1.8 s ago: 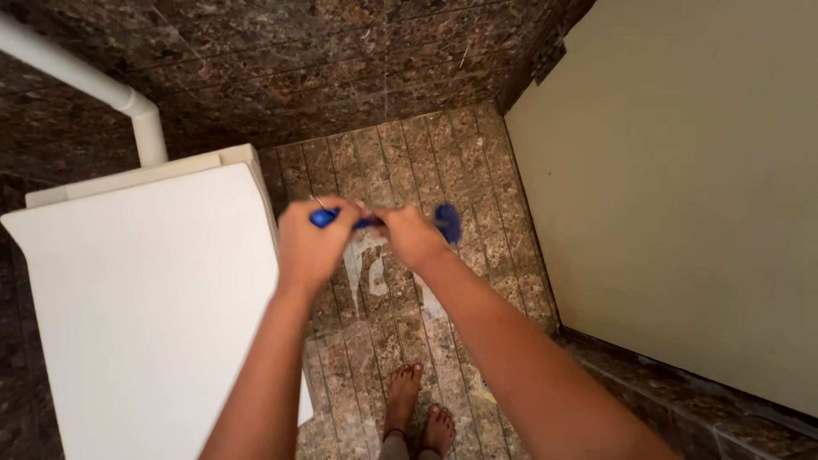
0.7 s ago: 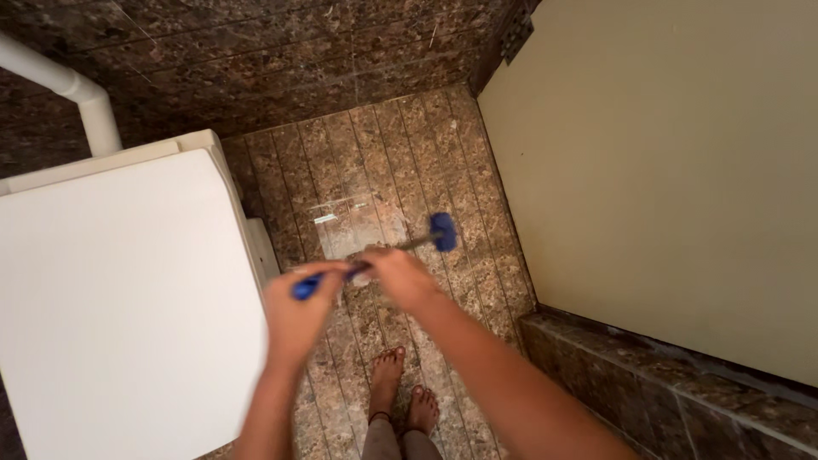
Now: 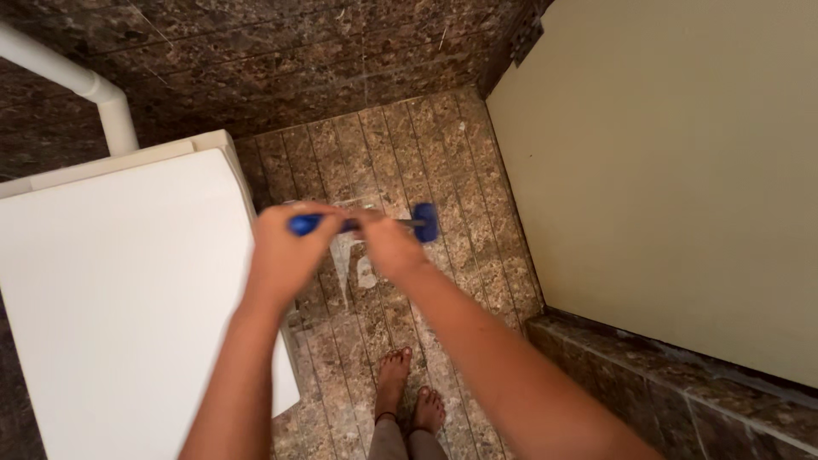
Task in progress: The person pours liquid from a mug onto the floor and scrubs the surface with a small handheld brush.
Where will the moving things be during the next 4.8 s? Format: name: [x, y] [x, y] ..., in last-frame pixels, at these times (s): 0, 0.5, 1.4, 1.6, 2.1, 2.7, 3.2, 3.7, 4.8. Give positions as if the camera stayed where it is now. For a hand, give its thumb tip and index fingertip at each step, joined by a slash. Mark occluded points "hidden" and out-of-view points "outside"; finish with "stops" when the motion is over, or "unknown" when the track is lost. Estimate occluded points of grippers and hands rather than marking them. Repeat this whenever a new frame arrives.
blue long-handled scrub brush: [363, 224] [456, 286] [400, 248] [471, 291] [400, 185] [368, 254] [368, 217] [319, 237] [465, 330]
left hand: [337, 218]/[344, 213] [446, 293]/[455, 295] [364, 275]/[372, 267] [456, 294]/[461, 292] [377, 180]/[382, 171] [334, 319]/[334, 309] [333, 227]/[335, 224] [319, 316]/[315, 311] [428, 360]/[428, 353]
right hand: [382, 239]/[355, 212] [448, 298]/[420, 270] [403, 267]/[379, 251] [467, 298]/[452, 278] [403, 188]/[389, 175] [368, 296]/[352, 292] [373, 226]/[350, 214] [329, 271]/[319, 276] [449, 341]/[443, 328]

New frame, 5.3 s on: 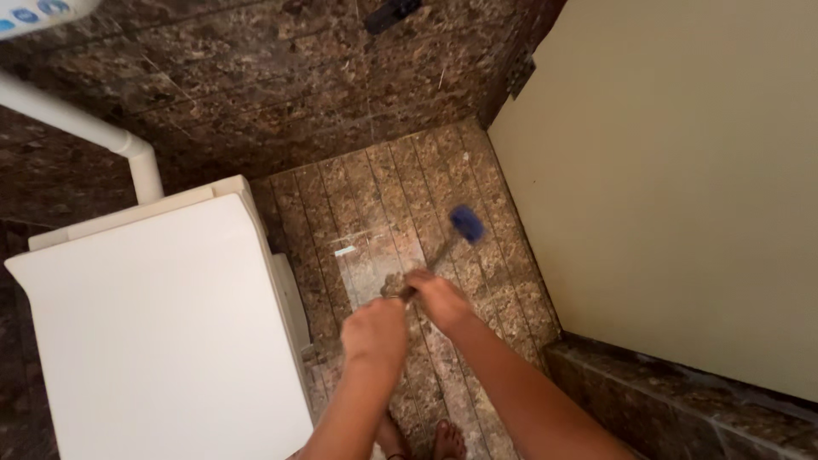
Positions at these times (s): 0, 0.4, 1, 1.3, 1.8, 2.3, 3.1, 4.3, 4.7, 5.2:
blue long-handled scrub brush: [426, 270] [374, 302] [480, 301] [475, 273] [439, 249] [428, 258] [439, 284] [452, 304] [428, 309] [394, 369]
left hand: [390, 317]/[389, 320] [367, 382]/[360, 381] [450, 341]/[447, 340] [458, 278]/[452, 275] [411, 264]/[404, 252] [407, 241]/[414, 246] [404, 279]/[407, 277] [420, 294]/[424, 292] [392, 308]/[395, 304] [344, 383]/[350, 382]
right hand: [418, 297]/[407, 295] [388, 353]/[361, 349] [470, 321]/[462, 318] [467, 278]/[461, 264] [417, 258]/[415, 250] [419, 265]/[417, 250] [433, 281]/[429, 278] [450, 306]/[443, 299] [435, 303]/[429, 308] [401, 366]/[388, 360]

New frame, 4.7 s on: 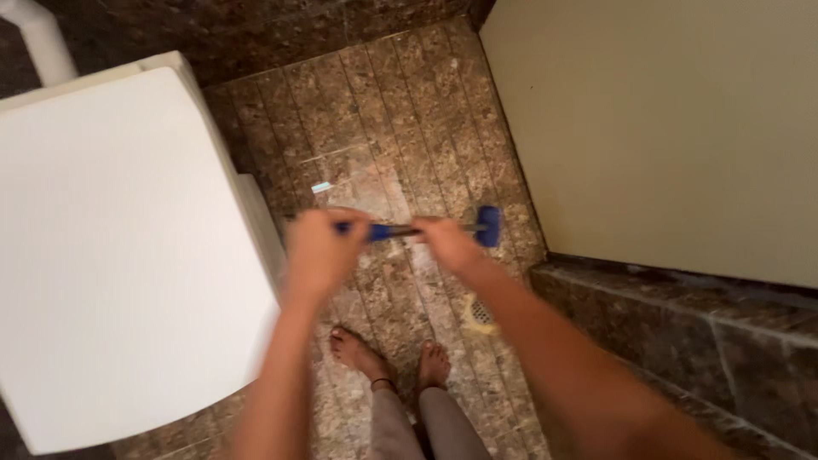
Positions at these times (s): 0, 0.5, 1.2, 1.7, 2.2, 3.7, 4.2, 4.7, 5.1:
blue long-handled scrub brush: [409, 230] [373, 296] [387, 337] [340, 373] [310, 424] outside outside outside outside
left hand: [362, 224]/[367, 222] [309, 309]/[318, 308] [343, 375]/[336, 363] [279, 437]/[287, 424] outside outside outside outside outside
right hand: [419, 227]/[413, 233] [384, 294]/[370, 289] [394, 315]/[382, 309] [354, 348]/[349, 345] [321, 394]/[317, 395] outside outside outside outside

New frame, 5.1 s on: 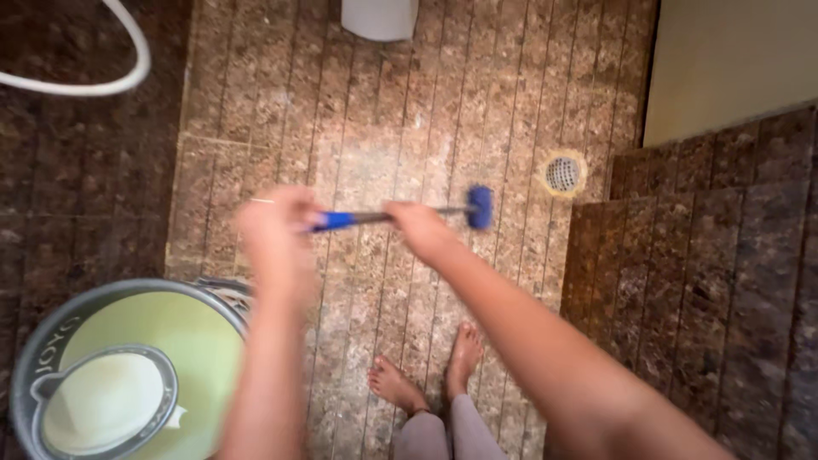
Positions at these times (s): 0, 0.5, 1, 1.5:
blue long-handled scrub brush: [386, 216] [338, 237] [354, 275] [279, 270]
left hand: [299, 194]/[306, 198] [233, 225]/[239, 218] [260, 278]/[261, 284] [139, 288]/[142, 293]
right hand: [387, 215]/[388, 228] [343, 222]/[350, 246] [363, 278]/[365, 285] [290, 261]/[292, 272]

